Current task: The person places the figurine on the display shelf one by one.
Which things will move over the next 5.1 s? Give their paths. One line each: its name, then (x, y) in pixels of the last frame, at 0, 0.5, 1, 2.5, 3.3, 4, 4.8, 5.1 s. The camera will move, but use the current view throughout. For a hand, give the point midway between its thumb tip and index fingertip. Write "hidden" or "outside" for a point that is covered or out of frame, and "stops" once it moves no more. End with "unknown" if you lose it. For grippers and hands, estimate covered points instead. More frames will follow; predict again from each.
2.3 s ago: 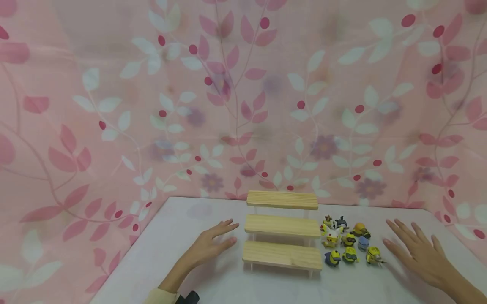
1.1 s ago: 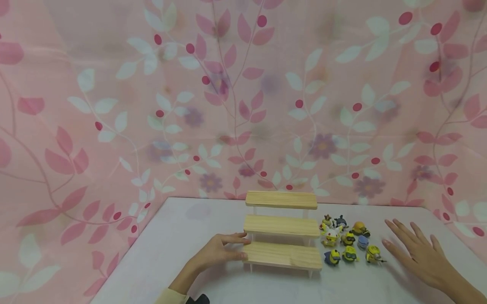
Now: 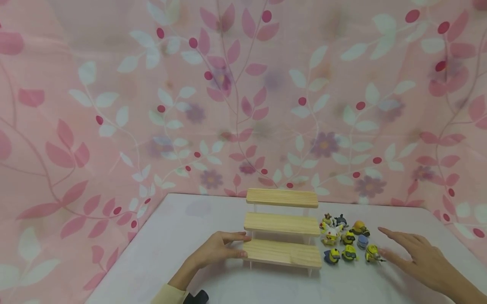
yellow minion figurine in grey outfit: (372, 253) (372, 253) (372, 253) (366, 246) (319, 237) (283, 235) (259, 240) (255, 242)
right hand: (380, 241) (375, 252) (373, 257) (366, 253) (318, 243) (282, 241) (256, 244) (253, 246)

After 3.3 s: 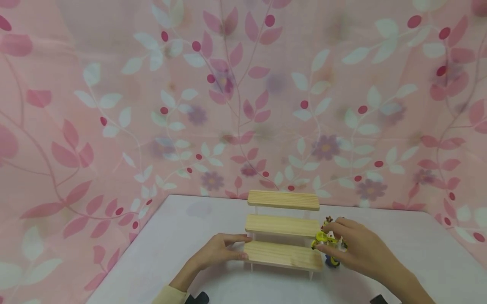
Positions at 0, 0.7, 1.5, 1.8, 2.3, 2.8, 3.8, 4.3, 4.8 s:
yellow minion figurine in grey outfit: (320, 240) (284, 237) (260, 242) (256, 244) stops
right hand: (320, 245) (283, 243) (257, 246) (254, 248) (255, 249) (258, 248) (296, 250) (317, 252) (333, 250)

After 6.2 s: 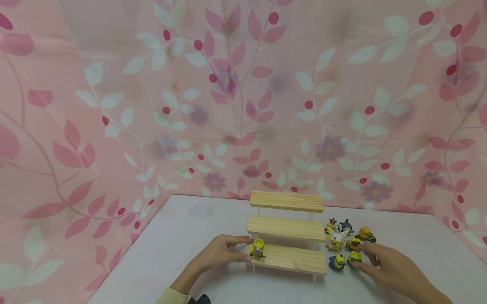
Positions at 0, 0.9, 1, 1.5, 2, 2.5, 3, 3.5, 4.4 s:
yellow minion figurine in green outfit: (355, 259) (357, 264) (357, 264) (358, 273) (359, 275) (358, 277) (356, 279) (360, 277) (354, 262)
right hand: (354, 263) (357, 266) (357, 266) (362, 270) (359, 267) (359, 278) (356, 279) (360, 275) (350, 264)

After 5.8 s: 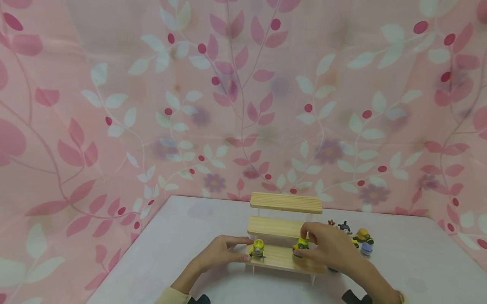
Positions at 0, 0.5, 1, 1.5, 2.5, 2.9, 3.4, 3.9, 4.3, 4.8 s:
yellow minion figurine in green outfit: (301, 247) (288, 249) (285, 251) stops
right hand: (298, 250) (284, 251) (280, 254) (280, 254) (280, 257) (289, 255) (307, 255) (323, 259) (331, 261) (334, 265)

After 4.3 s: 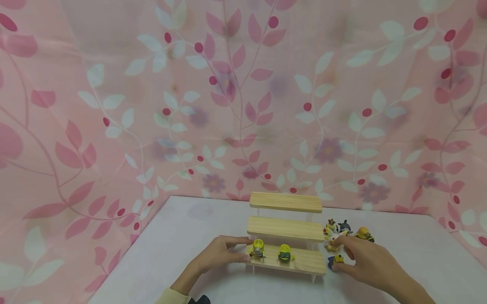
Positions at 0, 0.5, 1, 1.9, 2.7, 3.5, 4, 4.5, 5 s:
yellow minion figurine in blue cape: (336, 262) (336, 262) (337, 263) (342, 259) (338, 254) (314, 254) stops
right hand: (331, 261) (334, 264) (335, 266) (340, 265) (337, 260) (313, 257) (310, 257) (314, 258) (327, 254)

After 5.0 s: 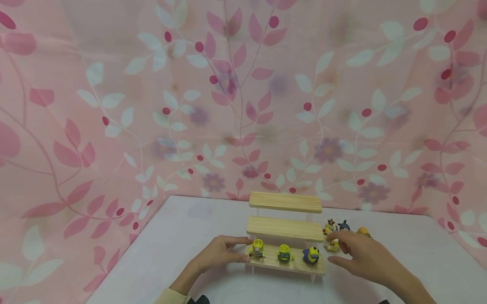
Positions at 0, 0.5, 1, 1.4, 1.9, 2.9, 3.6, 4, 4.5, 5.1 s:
white and yellow winged figurine: (333, 243) (333, 243) (335, 240) (335, 240) (336, 240) (341, 238) (345, 230) (331, 221) (310, 220) (290, 214)
right hand: (326, 254) (330, 245) (332, 242) (332, 243) (333, 245) (337, 244) (342, 235) (330, 227) (309, 225) (289, 220)

